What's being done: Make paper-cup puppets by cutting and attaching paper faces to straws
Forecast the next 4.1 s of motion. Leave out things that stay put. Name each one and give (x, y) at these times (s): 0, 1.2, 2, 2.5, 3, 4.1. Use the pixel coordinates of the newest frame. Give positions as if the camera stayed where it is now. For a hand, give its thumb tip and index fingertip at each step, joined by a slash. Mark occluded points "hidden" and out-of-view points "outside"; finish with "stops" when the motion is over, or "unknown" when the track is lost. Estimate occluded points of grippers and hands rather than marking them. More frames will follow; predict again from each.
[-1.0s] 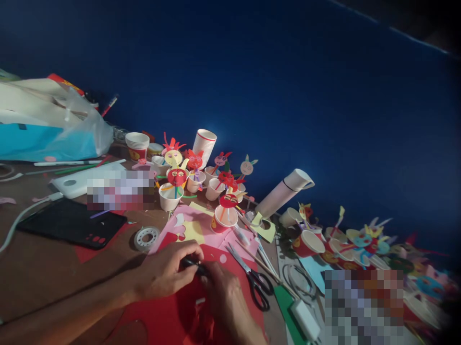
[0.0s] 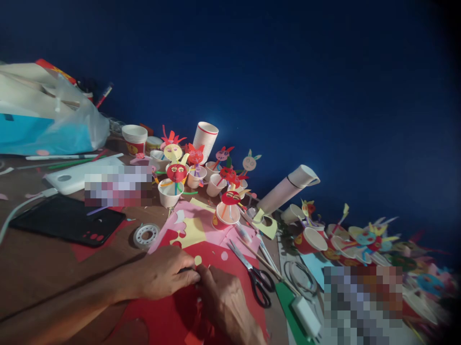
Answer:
black and silver marker pen: (199, 277) (276, 279) (231, 261) (226, 268) (224, 267) (207, 276)
black marker cap: (184, 270) (186, 292) (185, 287) (185, 288) (182, 285) (183, 284)
left hand: (196, 273)/(185, 286) (172, 293)/(192, 292) (173, 289)/(198, 267) (182, 286)/(196, 271) (177, 281)/(195, 268) (179, 281)/(198, 269)
right hand: (199, 283)/(196, 271) (259, 276)/(255, 259) (216, 257)/(218, 255) (212, 262)/(212, 265) (214, 258)/(213, 257) (202, 266)/(201, 257)

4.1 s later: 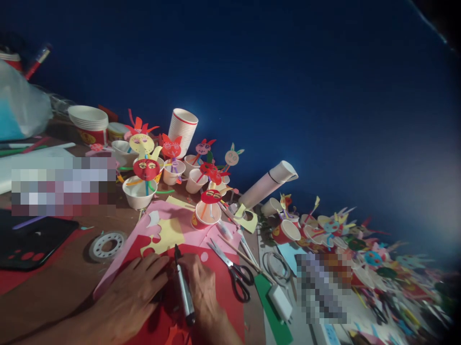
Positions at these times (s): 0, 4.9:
left hand: (151, 295)/(174, 276) (161, 302)/(174, 280)

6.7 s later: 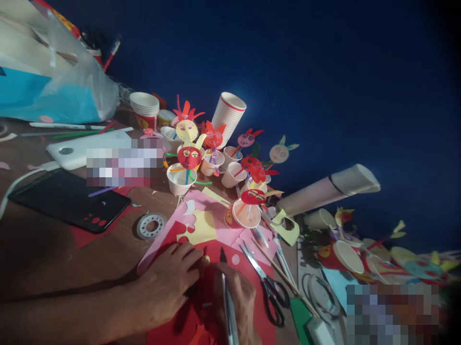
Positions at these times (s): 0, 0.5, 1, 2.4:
black and silver marker pen: (228, 302) (219, 305) (219, 301) (235, 282)
left hand: (192, 297)/(203, 279) (186, 285)/(202, 276) (180, 286)/(202, 275) (190, 293)/(204, 278)
right hand: (218, 281)/(215, 267) (207, 285)/(208, 266) (205, 288)/(209, 265) (216, 269)/(218, 277)

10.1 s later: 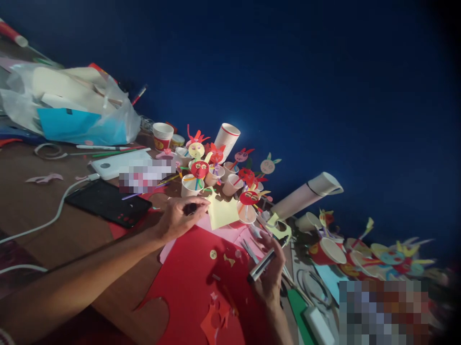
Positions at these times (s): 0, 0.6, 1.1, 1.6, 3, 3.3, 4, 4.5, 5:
black and silver marker pen: (262, 265) (271, 240) (265, 248) hidden (248, 262) stops
yellow paper sheet with cut edges: (223, 213) (208, 231) (204, 238) (199, 246) (197, 244) (199, 232) (209, 212) (216, 217) (225, 215)
small yellow paper circle: (213, 254) (213, 254) (213, 254) (213, 254) hidden hidden (213, 254) (211, 244) (215, 227)
left hand: (206, 207)/(209, 205) (199, 211)/(203, 196) unknown
right hand: (251, 257)/(272, 237) (266, 254)/(262, 237) (261, 255)/(258, 253) unknown

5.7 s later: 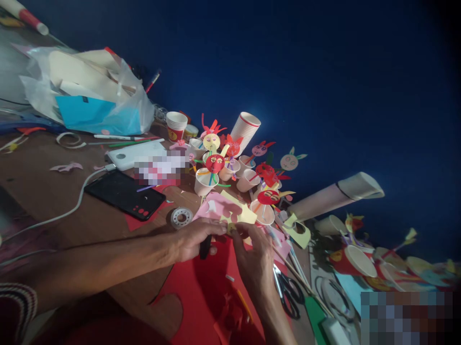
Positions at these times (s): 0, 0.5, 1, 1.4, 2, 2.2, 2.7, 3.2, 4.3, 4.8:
black marker cap: (205, 247) (205, 247) (201, 234) (202, 240) (200, 245) (200, 244) (197, 229) (197, 221) stops
yellow paper sheet with cut edges: (242, 216) (245, 214) (236, 207) (239, 214) (241, 218) (241, 219) (230, 201) (227, 193) stops
black-handled scissors: (285, 287) (285, 287) (285, 287) (285, 287) (285, 287) (285, 287) (285, 287) (285, 287) (282, 277) (286, 279)
left hand: (231, 231)/(226, 229) (232, 236)/(227, 230) (222, 216)/(217, 216) (223, 221)/(220, 223) (226, 227)/(226, 229) (225, 228)/(225, 229) (218, 210)/(212, 217) (215, 202)/(210, 210) stops
right hand: (237, 231)/(234, 230) (237, 233)/(235, 228) (242, 231)/(241, 235) (227, 228)/(225, 242) (229, 229)/(230, 248) (230, 230)/(230, 248) (238, 236)/(238, 245) (258, 266)/(257, 274) (291, 290)/(282, 273) (298, 299)/(289, 280)

